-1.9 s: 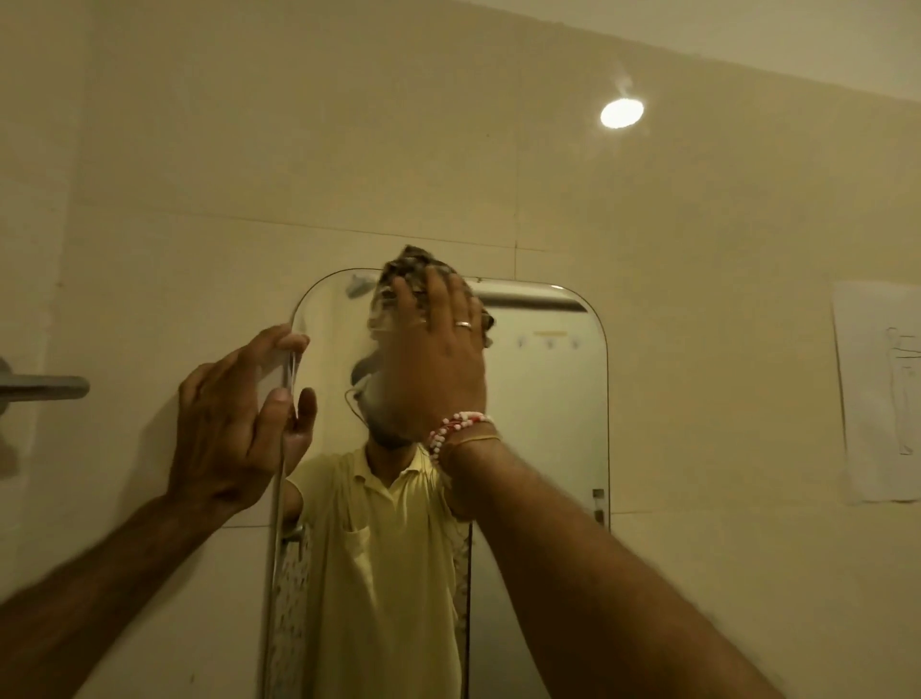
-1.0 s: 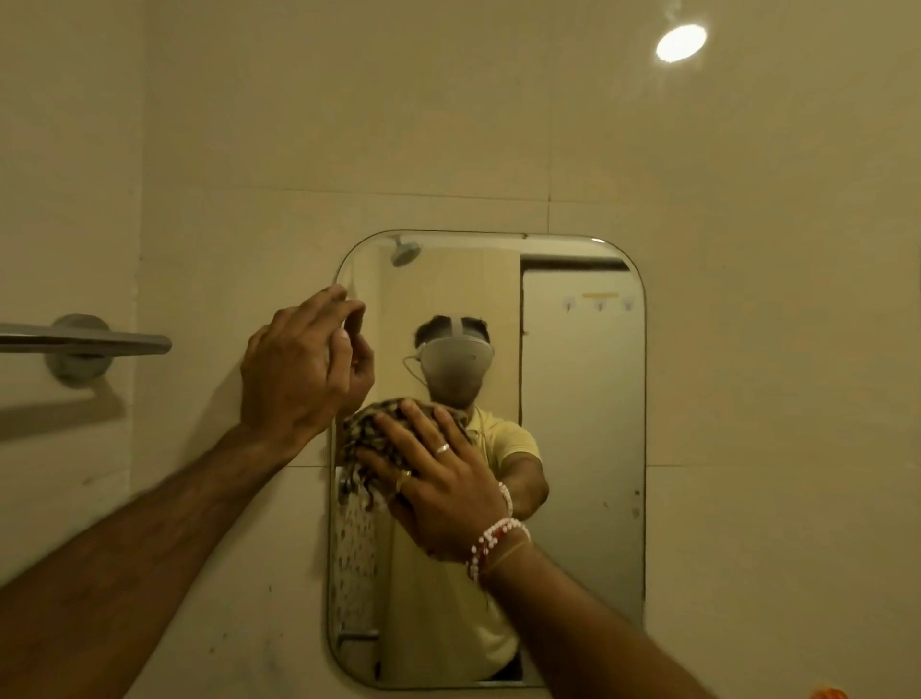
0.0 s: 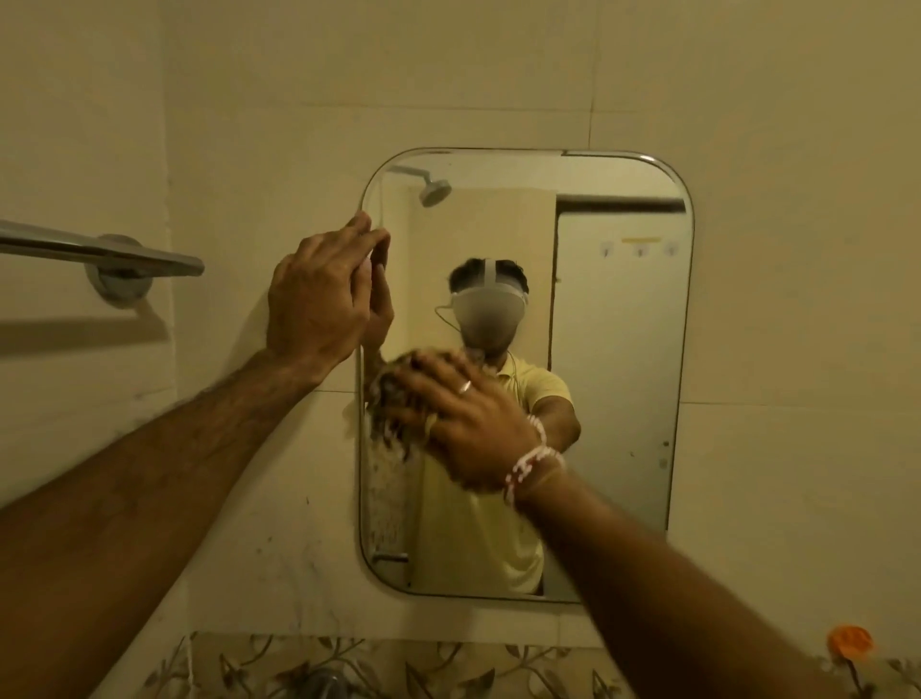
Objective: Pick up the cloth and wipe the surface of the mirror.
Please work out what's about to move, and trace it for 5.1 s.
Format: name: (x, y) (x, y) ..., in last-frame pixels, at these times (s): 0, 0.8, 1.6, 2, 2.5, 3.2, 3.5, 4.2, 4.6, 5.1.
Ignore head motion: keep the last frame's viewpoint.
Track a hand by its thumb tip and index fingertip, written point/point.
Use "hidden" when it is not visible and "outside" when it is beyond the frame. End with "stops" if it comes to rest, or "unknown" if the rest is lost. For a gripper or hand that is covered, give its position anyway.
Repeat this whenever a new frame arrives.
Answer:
checkered cloth: (417, 393) (459, 326) (485, 215) (627, 198) (634, 346) (418, 330) (377, 423) (644, 391) (620, 470) (391, 456)
left hand: (361, 260)/(371, 225) (381, 267)/(370, 229) (376, 270)/(367, 228) (373, 271)/(366, 226) (373, 271)/(368, 226) (353, 271)/(368, 223) (365, 274)/(369, 228) (372, 270)/(364, 230) (371, 321)/(365, 279) (362, 351)/(365, 310)
right hand: (418, 425)/(391, 388) (435, 378)/(424, 334) (458, 252)/(454, 205) (596, 231)/(615, 177) (609, 374)/(626, 322) (382, 366)/(391, 317) (347, 460)/(345, 412) (632, 426)/(645, 374) (588, 488)/(610, 445) (356, 483)/(372, 432)

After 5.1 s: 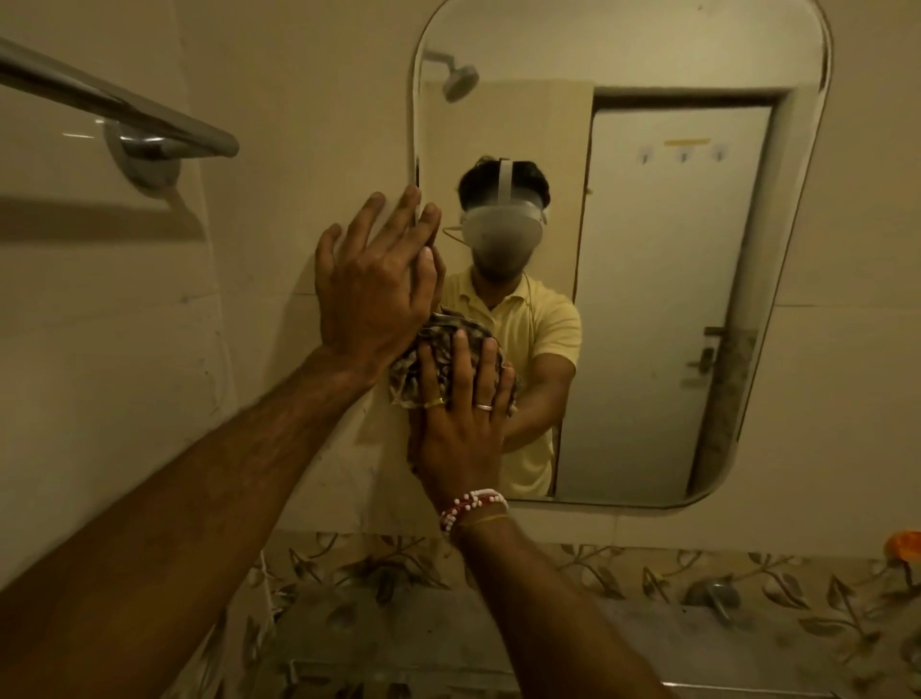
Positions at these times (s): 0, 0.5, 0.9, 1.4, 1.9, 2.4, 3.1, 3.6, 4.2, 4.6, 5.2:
checkered cloth: (449, 365) (437, 452) (711, 417) (677, 474) (462, 466) (440, 200) (485, 198) (503, 436) (614, 13) (618, 257) (650, 367)
left hand: (420, 247)/(420, 202) (420, 280)/(421, 238) (423, 282)/(417, 238) (422, 283)/(418, 239) (416, 303)/(410, 252) (417, 212)/(382, 147) (453, 303)/(416, 220) (483, 439)/(450, 364) (583, 110)/(552, 2) (582, 309)/(554, 213) (610, 381)/(588, 299)
right hand: (414, 392)/(429, 340) (429, 494)/(422, 437) (695, 442)/(720, 389) (648, 495)/(689, 454) (453, 499)/(431, 455) (422, 251)/(402, 190) (446, 271)/(444, 198) (490, 474)/(467, 432) (589, 61)/outside (585, 301)/(576, 245) (615, 404)/(606, 351)

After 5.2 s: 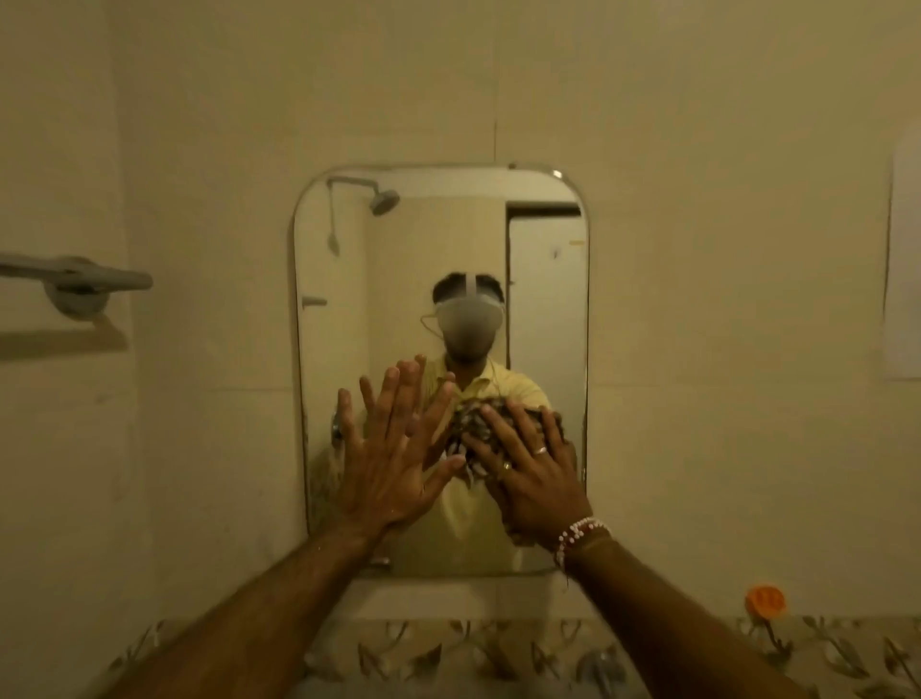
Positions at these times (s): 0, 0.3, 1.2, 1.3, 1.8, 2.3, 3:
checkered cloth: (504, 437) (543, 196) (540, 510) (545, 514) (735, 536) outside outside
left hand: (460, 451)/(442, 382) (470, 250)/(446, 178) (498, 581)/(476, 507) (503, 573)/(480, 499) (661, 563)/(637, 479) outside outside
right hand: (480, 471)/(464, 425) (523, 231)/(522, 185) (527, 556)/(516, 495) (539, 558)/(523, 498) (757, 608)/(714, 511) outside outside

